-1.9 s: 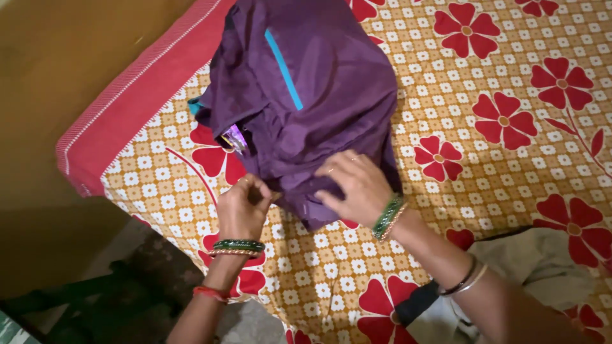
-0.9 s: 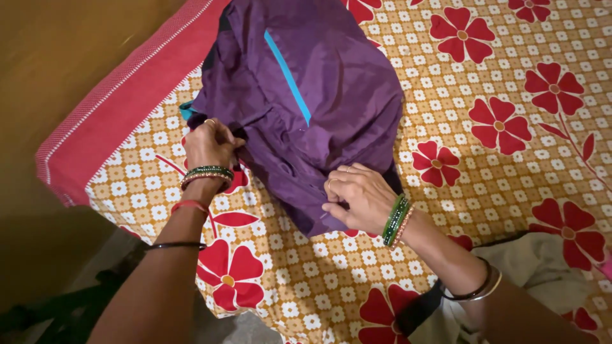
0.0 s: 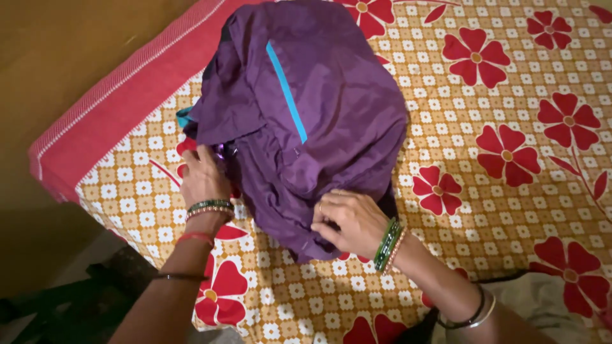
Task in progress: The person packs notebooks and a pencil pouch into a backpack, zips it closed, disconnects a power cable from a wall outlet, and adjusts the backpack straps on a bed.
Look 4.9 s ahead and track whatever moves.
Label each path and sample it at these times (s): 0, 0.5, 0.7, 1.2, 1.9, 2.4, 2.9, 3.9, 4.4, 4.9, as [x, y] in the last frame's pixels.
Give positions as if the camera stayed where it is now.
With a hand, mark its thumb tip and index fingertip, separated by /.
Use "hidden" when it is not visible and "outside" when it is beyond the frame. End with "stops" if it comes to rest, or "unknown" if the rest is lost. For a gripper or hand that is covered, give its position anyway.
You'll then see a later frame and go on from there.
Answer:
purple backpack with teal lining: [301, 124] [304, 129] [302, 136] [297, 132] [295, 134] [288, 133] [279, 138] [281, 132] [285, 172] [321, 70]
left hand: [215, 171]/[201, 147] [230, 143]/[224, 137] [251, 149]/[241, 149] [243, 155]/[230, 144] [238, 129]/[230, 147] [236, 148]/[220, 150] [264, 179]/[235, 186] [279, 247]/[277, 246] [283, 320]/[282, 315] outside
right hand: [316, 226]/[325, 223] [316, 217]/[326, 216] [315, 212]/[324, 210] [320, 210]/[327, 209] [325, 209]/[332, 205] [333, 208]/[340, 205] [342, 192]/[368, 172] [377, 201]/[385, 179] [384, 274]/[376, 257] outside

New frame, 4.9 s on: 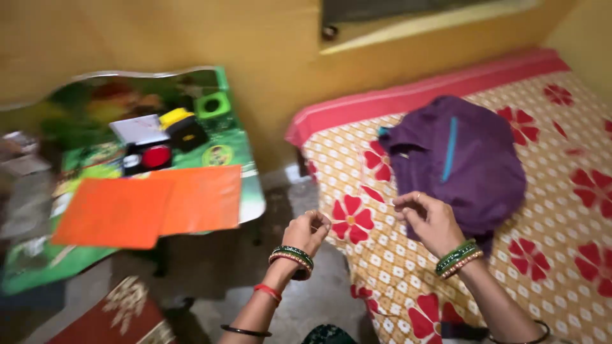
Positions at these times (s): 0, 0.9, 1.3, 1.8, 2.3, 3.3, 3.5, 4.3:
orange notebook: [113, 213] [113, 213] [113, 213] [113, 213] [112, 217] [122, 211] [121, 209] [157, 183]
left hand: [327, 225]/[324, 222] [93, 284]/[94, 282] [83, 279]/[86, 277] [117, 255]/[116, 255] [139, 238]/[129, 242] [127, 224]/[122, 228] [122, 223]/[118, 226] [118, 205]/[122, 201]
right hand: [407, 209]/[398, 202] [151, 227]/[146, 227] [116, 226]/[112, 228] [125, 216]/[122, 217] [151, 205]/[148, 199] [148, 186]/[154, 188] [148, 185]/[150, 181] [198, 169]/[201, 150]

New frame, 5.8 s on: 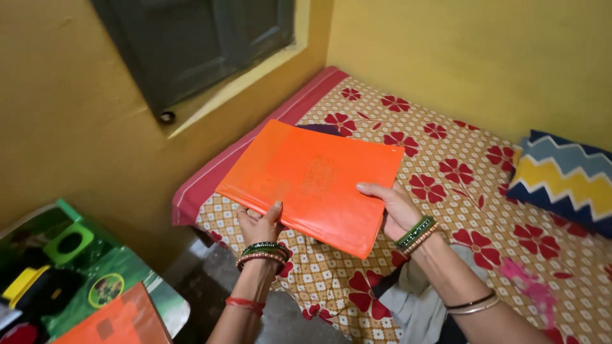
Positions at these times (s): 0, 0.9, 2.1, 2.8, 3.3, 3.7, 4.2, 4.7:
purple backpack with teal lining: [318, 130] [318, 130] [325, 126] [333, 128] [326, 134] [331, 104] [322, 115] [327, 119]
orange notebook: [314, 184] [381, 173] [398, 163] [395, 186] [385, 180] stops
left hand: [277, 203]/[247, 196] [323, 177]/[326, 182] [328, 199]/[320, 181] [293, 165]/[288, 165] [286, 179]/[280, 168] [338, 162]/[339, 148] [345, 170]/[343, 151] [346, 169]/[347, 153]
right hand: [361, 186]/[355, 173] [413, 179]/[417, 162] [409, 173]/[415, 173] [398, 209]/[395, 213] [386, 193]/[383, 193] [362, 176]/[359, 173] [356, 167]/[352, 154] [355, 162]/[355, 158]

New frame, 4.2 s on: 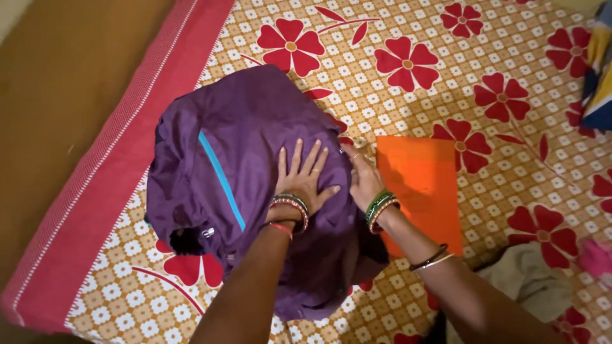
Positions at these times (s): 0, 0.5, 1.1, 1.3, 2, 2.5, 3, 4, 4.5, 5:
left hand: [338, 188]/[324, 145] [342, 192]/[333, 149] [344, 195]/[334, 150] [343, 192]/[333, 150] [349, 217]/[322, 169] [329, 186]/[316, 193] [226, 129]/[238, 143] [217, 154]/[204, 151] [240, 154]/[228, 122] [388, 243]/[372, 200]
right hand: [357, 175]/[344, 145] [351, 155]/[348, 146] [369, 174]/[361, 168] [367, 199]/[359, 192] [343, 253]/[341, 248] [318, 280]/[312, 267] [250, 292]/[252, 283] [308, 247]/[287, 211] [329, 240]/[317, 213] [413, 236]/[435, 212]

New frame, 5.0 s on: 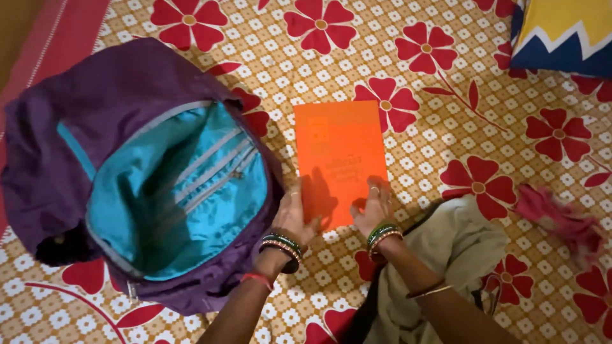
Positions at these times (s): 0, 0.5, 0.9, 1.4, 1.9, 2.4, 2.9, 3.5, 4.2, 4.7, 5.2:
purple backpack with teal lining: [143, 177] [143, 177] [143, 177] [143, 177] [143, 177] [143, 177] [143, 177] [151, 199] [155, 197] [168, 193] [181, 191]
orange notebook: [341, 162] [352, 164] [354, 135] [337, 180] [349, 190] [323, 209] [314, 208] [272, 207] [216, 206] [217, 173] [236, 169]
left hand: [320, 219]/[298, 179] [340, 203]/[307, 175] [308, 159]/[305, 176] [286, 187]/[283, 182] [315, 197]/[304, 177] [256, 206]/[242, 180] [204, 191]/[182, 159] [157, 195]/[146, 176] [163, 199]/[151, 179] [176, 208]/[162, 184] [195, 210]/[188, 190]
right hand: [353, 208]/[371, 180] [375, 198]/[400, 186] [390, 170]/[392, 168] [392, 187]/[399, 167] [440, 198]/[422, 204] [379, 216]/[370, 206] [374, 215]/[369, 194] [331, 217]/[327, 198] [236, 213]/[249, 186] [180, 204]/[175, 196] [208, 200]/[201, 202]

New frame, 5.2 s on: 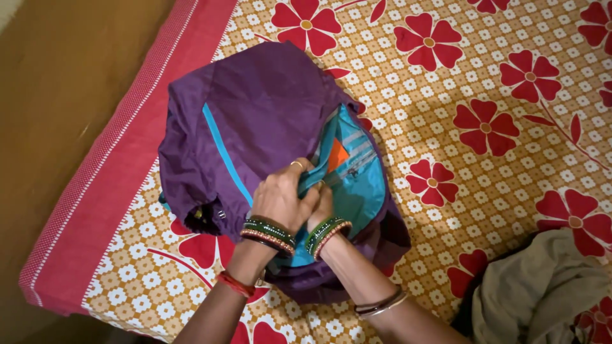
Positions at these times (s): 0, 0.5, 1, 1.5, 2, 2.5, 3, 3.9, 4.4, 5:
purple backpack with teal lining: [279, 167] [280, 163] [307, 172] stops
orange notebook: [337, 156] [350, 161] stops
left hand: [312, 186]/[307, 166] [299, 189]/[285, 151] [307, 198]/[289, 160] [306, 258]/[291, 227] outside outside outside outside outside outside
right hand: [303, 180]/[296, 181] [324, 178]/[325, 145] [323, 202]/[306, 161] [328, 186]/[314, 158] outside outside outside outside outside outside

